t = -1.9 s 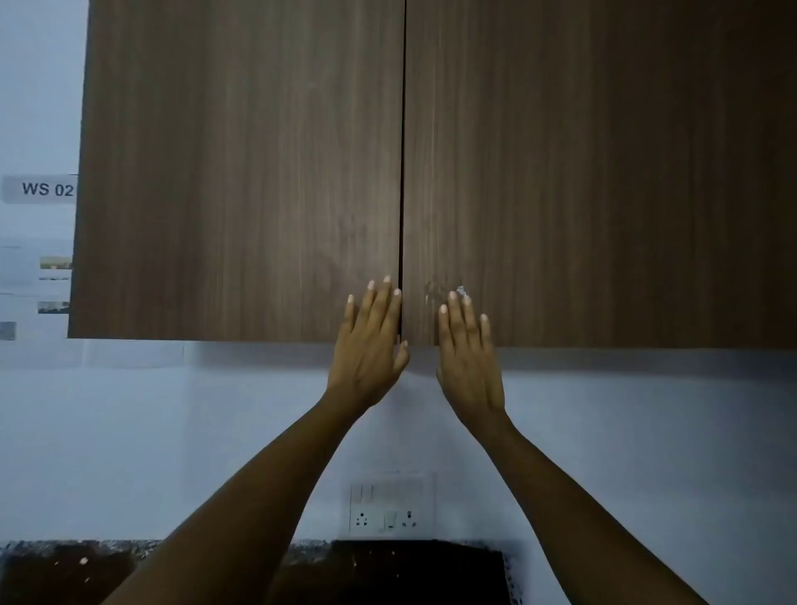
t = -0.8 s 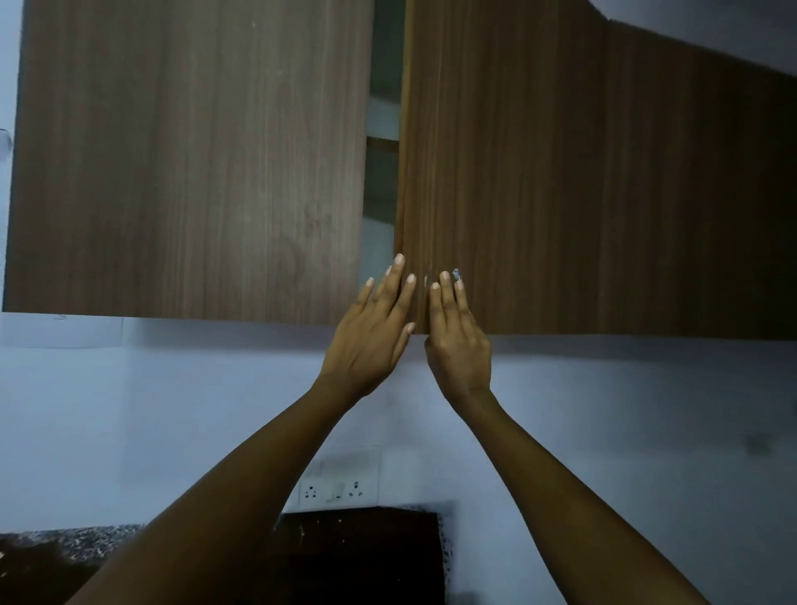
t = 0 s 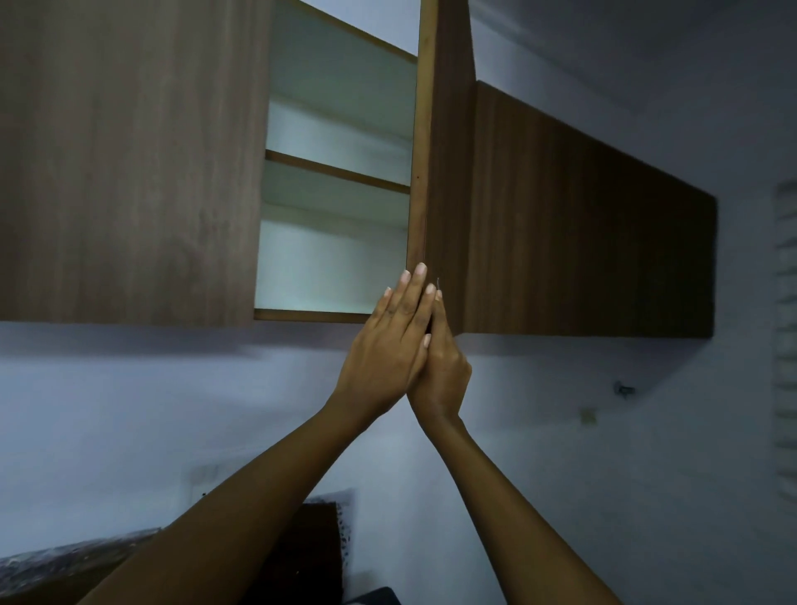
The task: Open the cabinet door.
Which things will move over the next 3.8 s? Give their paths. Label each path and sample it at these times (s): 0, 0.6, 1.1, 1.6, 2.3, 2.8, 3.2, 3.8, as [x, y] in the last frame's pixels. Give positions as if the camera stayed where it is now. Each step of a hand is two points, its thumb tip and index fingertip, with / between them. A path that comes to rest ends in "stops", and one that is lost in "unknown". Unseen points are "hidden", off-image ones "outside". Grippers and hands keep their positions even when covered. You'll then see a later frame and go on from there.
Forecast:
wooden cabinet door: [443, 162] [541, 171] [591, 178] [602, 189] [608, 213] [608, 213] [608, 213] hidden
wooden cabinet door: [131, 162] [131, 162] [131, 162] [131, 162] [131, 162] [131, 162] [88, 185] [112, 173]
left hand: [424, 326]/[425, 279] [604, 348]/[595, 296] [729, 372]/[692, 313] [742, 369]/[713, 315] [484, 355]/[477, 333] [261, 345]/[262, 336] [234, 328]/[242, 337] [220, 310]/[234, 319]
right hand: [408, 329]/[432, 290] [551, 338]/[549, 326] [670, 344]/[647, 347] [695, 350]/[676, 337] [530, 354]/[537, 327] [313, 343]/[317, 321] [240, 298]/[259, 274] [242, 284]/[246, 274]

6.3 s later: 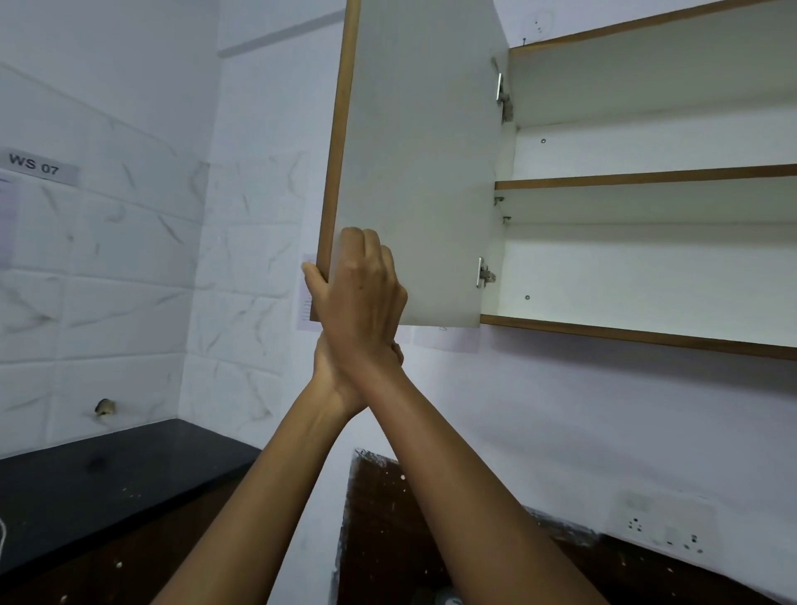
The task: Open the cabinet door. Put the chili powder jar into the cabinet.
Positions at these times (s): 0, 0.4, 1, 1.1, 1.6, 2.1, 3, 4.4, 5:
wooden cabinet door: [411, 162] [393, 236] stops
right hand: [309, 267]/[342, 259] [407, 341]/[415, 318] outside outside outside outside outside outside outside

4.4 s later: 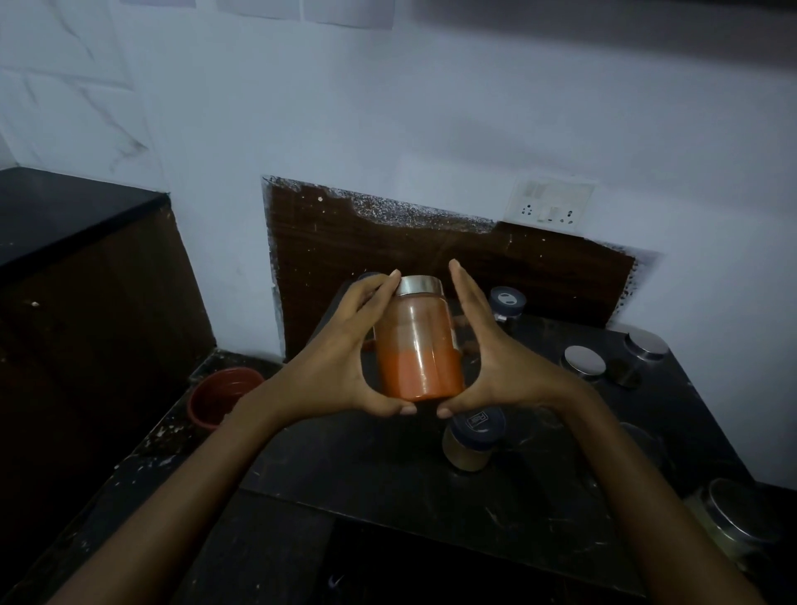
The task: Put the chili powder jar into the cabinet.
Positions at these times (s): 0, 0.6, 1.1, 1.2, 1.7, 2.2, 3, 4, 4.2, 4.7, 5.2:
red chili powder jar with steel lid: [418, 339] [425, 341] [440, 328] [443, 324] [462, 279] [573, 18] outside outside outside outside outside
left hand: [415, 407]/[401, 267] [428, 408]/[412, 273] [443, 401]/[426, 258] [445, 389]/[431, 251] [457, 361]/[448, 200] [531, 157]/outside outside outside outside outside [489, 29]/outside
right hand: [432, 408]/[453, 264] [428, 408]/[437, 268] [440, 395]/[448, 255] [444, 393]/[459, 248] [474, 356]/[491, 200] [544, 146]/outside outside outside outside outside [488, 25]/outside

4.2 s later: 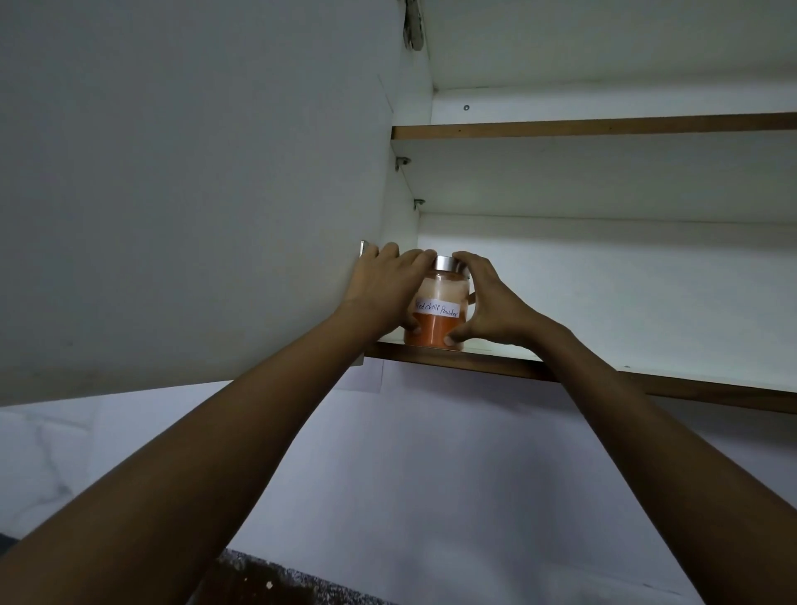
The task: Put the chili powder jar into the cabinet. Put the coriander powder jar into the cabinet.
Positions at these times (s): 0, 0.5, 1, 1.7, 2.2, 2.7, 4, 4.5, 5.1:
red chili powder jar with steel lid: [437, 303] [435, 305] [440, 329] stops
left hand: [418, 321]/[430, 248] [431, 315]/[437, 244] [508, 541]/[508, 429] unknown
right hand: [445, 339]/[452, 258] [435, 336]/[467, 253] [511, 572]/[525, 431] unknown

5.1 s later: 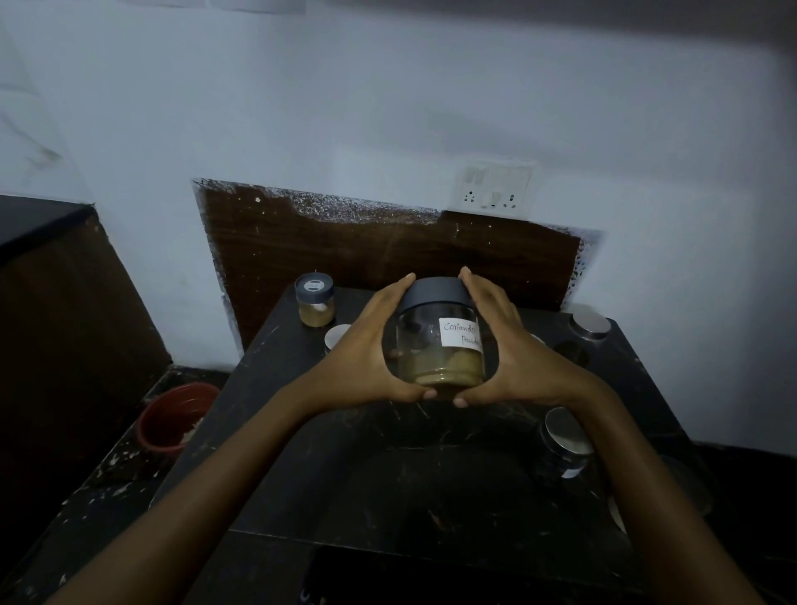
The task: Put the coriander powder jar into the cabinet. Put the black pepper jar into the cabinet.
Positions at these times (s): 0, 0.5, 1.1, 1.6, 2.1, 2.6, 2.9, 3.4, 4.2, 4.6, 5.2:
coriander powder jar with gray lid: [440, 334] [443, 326] [452, 215] outside outside outside outside outside stops
left hand: [438, 390]/[417, 270] [435, 383]/[421, 260] [432, 286]/[431, 144] outside outside outside outside outside [499, 312]/[499, 245] [534, 446]/[542, 390] [531, 483]/[543, 418]
right hand: [448, 403]/[463, 267] [455, 393]/[461, 259] [467, 293]/[480, 140] outside outside outside outside outside [503, 300]/[510, 231] [565, 444]/[565, 386] [546, 448]/[574, 408]

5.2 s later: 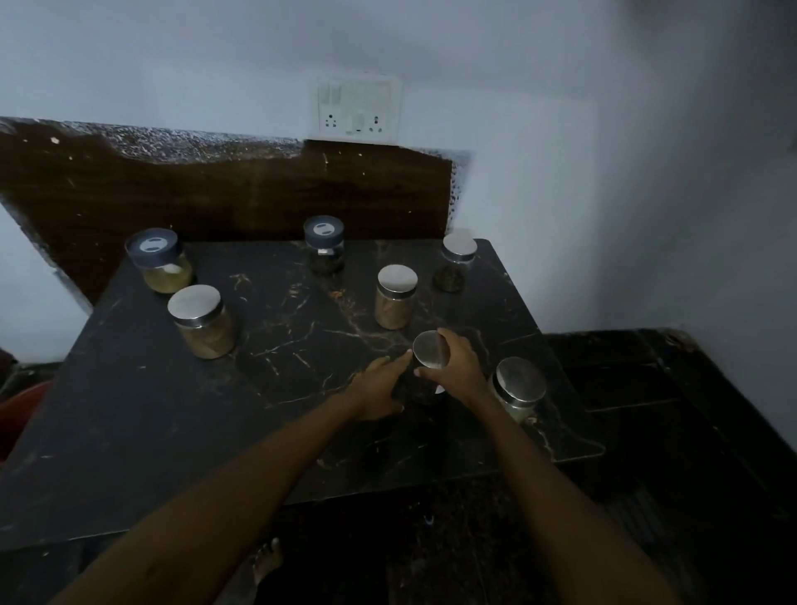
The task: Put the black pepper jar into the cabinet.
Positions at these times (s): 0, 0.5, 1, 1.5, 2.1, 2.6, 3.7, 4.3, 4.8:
black pepper jar with steel lid: [427, 367] [420, 338] [408, 304] [398, 287] [375, 261] [303, 59] outside outside outside
left hand: [402, 408]/[410, 346] [405, 390]/[423, 293] [406, 368]/[371, 231] [406, 367]/[357, 209] [369, 350]/[333, 179] [301, 178]/outside outside outside outside
right hand: [412, 374]/[439, 331] [413, 304]/[417, 283] [442, 360]/[429, 242] [401, 357]/[418, 210] [394, 345]/[401, 177] [349, 172]/outside outside outside outside

